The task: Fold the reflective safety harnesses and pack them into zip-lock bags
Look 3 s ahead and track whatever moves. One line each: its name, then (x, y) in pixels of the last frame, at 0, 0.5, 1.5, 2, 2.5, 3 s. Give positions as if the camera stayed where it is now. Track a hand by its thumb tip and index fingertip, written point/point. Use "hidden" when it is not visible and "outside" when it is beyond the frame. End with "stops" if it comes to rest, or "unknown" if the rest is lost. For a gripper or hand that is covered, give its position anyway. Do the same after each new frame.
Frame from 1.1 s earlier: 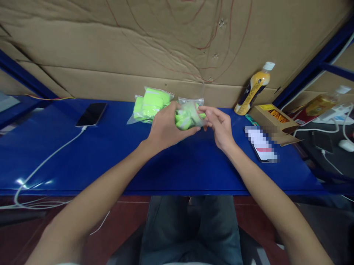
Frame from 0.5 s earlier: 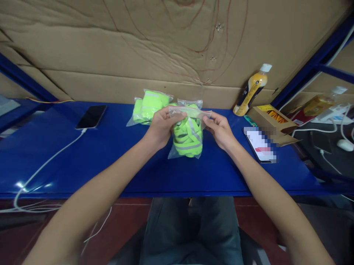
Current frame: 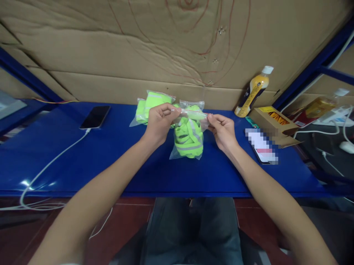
zip-lock bag with folded neon reflective harness: (189, 137) (191, 136) (191, 141) (195, 137) (223, 103) (217, 114)
left hand: (186, 109)/(177, 114) (187, 111)/(181, 115) (199, 120)/(194, 122) (204, 130)/(197, 123) (181, 112)/(171, 94) (170, 113)/(169, 101)
right hand: (208, 114)/(207, 119) (207, 115)/(207, 116) (198, 120)/(199, 120) (206, 114)/(206, 114) (222, 106)/(225, 107) (191, 125)/(196, 108)

